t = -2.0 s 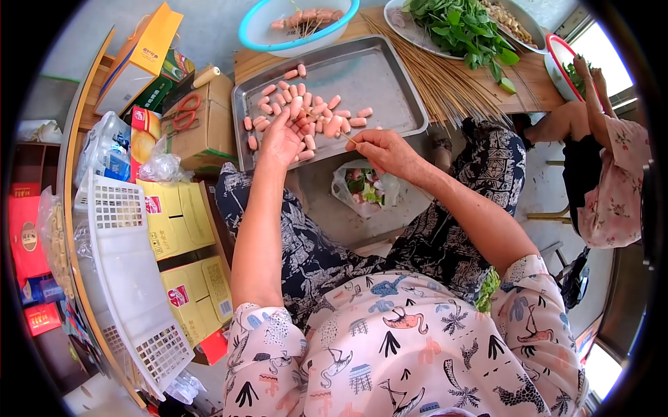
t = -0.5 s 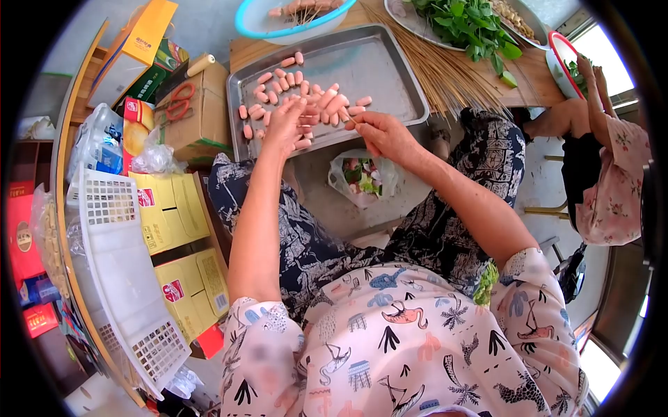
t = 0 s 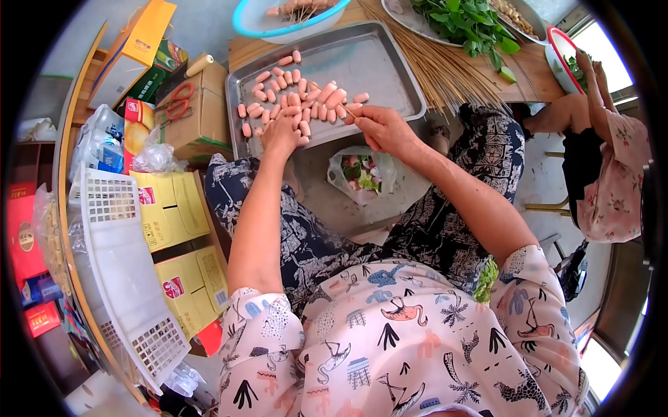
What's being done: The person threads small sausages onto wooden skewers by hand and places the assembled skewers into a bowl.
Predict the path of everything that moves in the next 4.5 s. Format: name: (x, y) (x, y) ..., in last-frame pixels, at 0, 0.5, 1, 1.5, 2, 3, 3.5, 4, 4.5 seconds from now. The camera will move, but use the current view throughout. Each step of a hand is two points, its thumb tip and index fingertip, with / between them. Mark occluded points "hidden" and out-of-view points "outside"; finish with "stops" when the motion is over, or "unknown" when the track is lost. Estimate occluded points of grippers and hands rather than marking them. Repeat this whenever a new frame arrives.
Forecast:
wooden skewer with sausage: (343, 107) (344, 111) (335, 120) (335, 121) (335, 121) (336, 120) stops
small pink sausage: (327, 92) (326, 97) (317, 108) (316, 108) (316, 109) (318, 108) (319, 107) (321, 106) (323, 102)
small pink sausage: (291, 113) (294, 102) (290, 99) (289, 98) (290, 97) (297, 97) (301, 94) (305, 95) (315, 97)
left hand: (297, 134)/(299, 119) (293, 105)/(297, 108) (285, 98)/(290, 91) (288, 98)/(290, 92) (289, 97)/(290, 92) (297, 102)/(296, 91) (301, 101)/(300, 88) (304, 101)/(305, 87) (312, 105)/(313, 88)
right hand: (359, 121)/(351, 126) (359, 123)/(351, 129) (354, 133)/(349, 140) stops

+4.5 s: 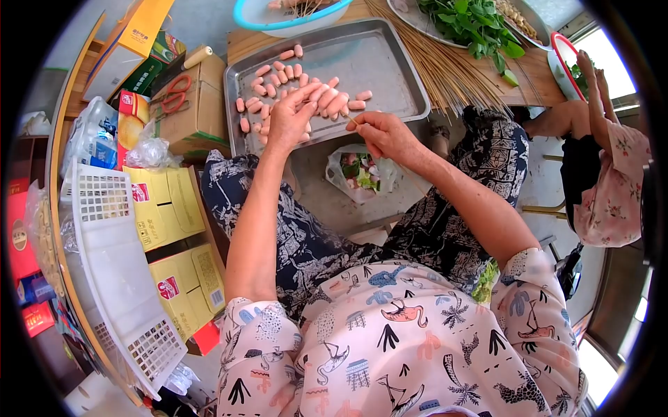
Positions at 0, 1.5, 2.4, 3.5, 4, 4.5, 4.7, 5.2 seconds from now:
small pink sausage: (328, 98) (323, 96) (332, 99) (322, 108) stops
small pink sausage: (318, 93) (314, 91) (322, 94) (313, 104) stops
small pink sausage: hidden (283, 96) (294, 95) (289, 91) (290, 91) (290, 91) (292, 90) (297, 95)
left hand: (315, 101)/(317, 83) (297, 93)/(302, 91) (293, 98)/(294, 94) (283, 93)/(287, 86) (283, 93)/(288, 86) (280, 93)/(284, 86) (281, 93)/(285, 86) (289, 95)/(295, 89)

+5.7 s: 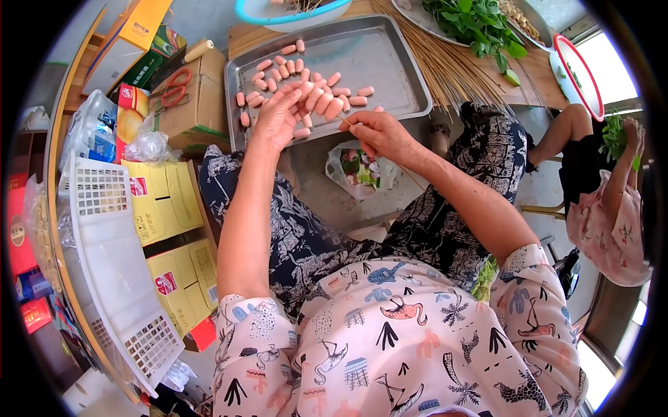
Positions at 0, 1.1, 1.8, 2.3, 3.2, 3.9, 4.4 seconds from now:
small pink sausage: (314, 98) hidden (307, 92) (306, 93) (308, 90) (310, 86) (312, 84)
small pink sausage: (305, 91) (300, 86) (299, 85) (296, 85) (298, 82) (300, 79) (302, 77)
left hand: (299, 89)/(305, 83) (294, 76)/(315, 80) (295, 74)/(314, 77) (292, 78)/(306, 80) (308, 81)/(316, 79) (316, 86)/(319, 78) (318, 88)/(325, 81)

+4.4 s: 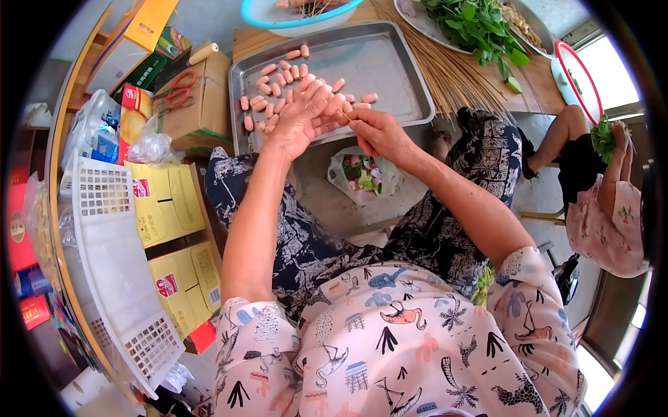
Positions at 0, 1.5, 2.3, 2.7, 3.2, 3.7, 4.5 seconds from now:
wooden skewer with sausage: (342, 114) (388, 89) (287, 6) (293, 7) stops
small pink sausage: (326, 98) (387, 42) outside (292, 2) stops
small pink sausage: (316, 90) (386, 32) outside (286, 3) stops
small pink sausage: (307, 82) (387, 23) outside (281, 4) stops
left hand: (323, 95)/(330, 87) (417, 165)/(416, 159) (277, 18)/(282, 19) (284, 12)/(285, 14) (277, 65)/(274, 60) (271, 113)/(272, 100) (283, 113)/(284, 104)
right hand: (354, 123)/(347, 129) (412, 74)/(396, 70) (410, 99)/(395, 96) (419, 102)/(404, 99) (415, 114)/(403, 113) (472, 95)/(469, 96) (462, 102)/(465, 104)

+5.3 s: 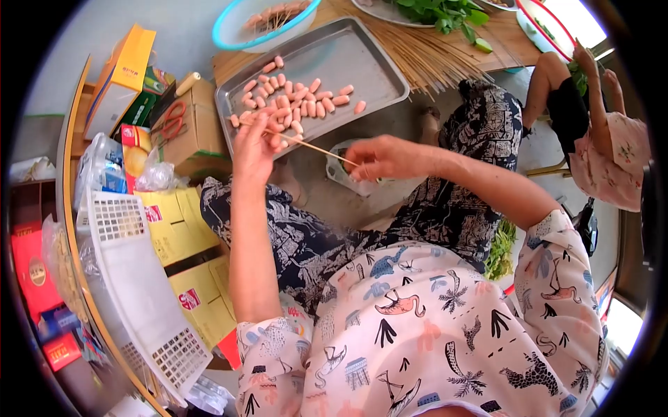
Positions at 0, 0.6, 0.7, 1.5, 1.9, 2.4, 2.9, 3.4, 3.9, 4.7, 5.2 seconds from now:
thin wooden skewer: (326, 152) (353, 119) (354, 121) (345, 129) (341, 130) (339, 131) (340, 131) (340, 131) (340, 133) (345, 121) (348, 124)
small pink sausage: hidden (279, 145) (279, 144) (267, 104) (270, 103) (270, 101) (272, 101) (276, 102) (281, 102) (312, 98) (314, 100)
left hand: (264, 112)/(275, 110) (280, 142)/(276, 139) (282, 144)/(279, 140) (270, 106)/(263, 102) (275, 106)/(268, 100) (263, 104)/(262, 99) (266, 104)/(262, 99) (269, 105)/(263, 100) (274, 105)/(270, 98) (294, 121)/(292, 118) (299, 141)/(292, 138)
right hand: (356, 174)/(356, 171) (340, 107)/(334, 114) (338, 111)/(332, 118) (335, 123)/(329, 133) (334, 128)/(328, 137) (333, 128)/(327, 137) (333, 127)/(327, 138) (333, 128)/(327, 138) (332, 129)/(327, 138) (334, 114)/(328, 122) (337, 115)/(331, 123)

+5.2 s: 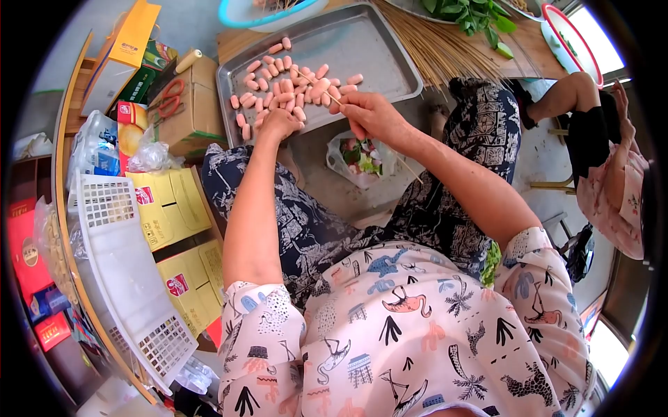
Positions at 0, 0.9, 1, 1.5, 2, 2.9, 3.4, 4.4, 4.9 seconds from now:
small pink sausage: (319, 89) (313, 102) (313, 103) (313, 103) (312, 103) (319, 91) (321, 93) hidden hidden
small pink sausage: (299, 115) (278, 88) (279, 87) (281, 87) (286, 86) (309, 85) (312, 86) hidden hidden
small pink sausage: hidden hidden hidden hidden hidden hidden (298, 102) (286, 86) (287, 86)
left hand: (300, 128)/(293, 124) (270, 89)/(274, 84) (272, 88)/(275, 85) (273, 88)/(277, 85) (276, 87)/(282, 83) (290, 89)/(296, 87) (304, 114)/(300, 110) (282, 91)/(284, 84) unknown

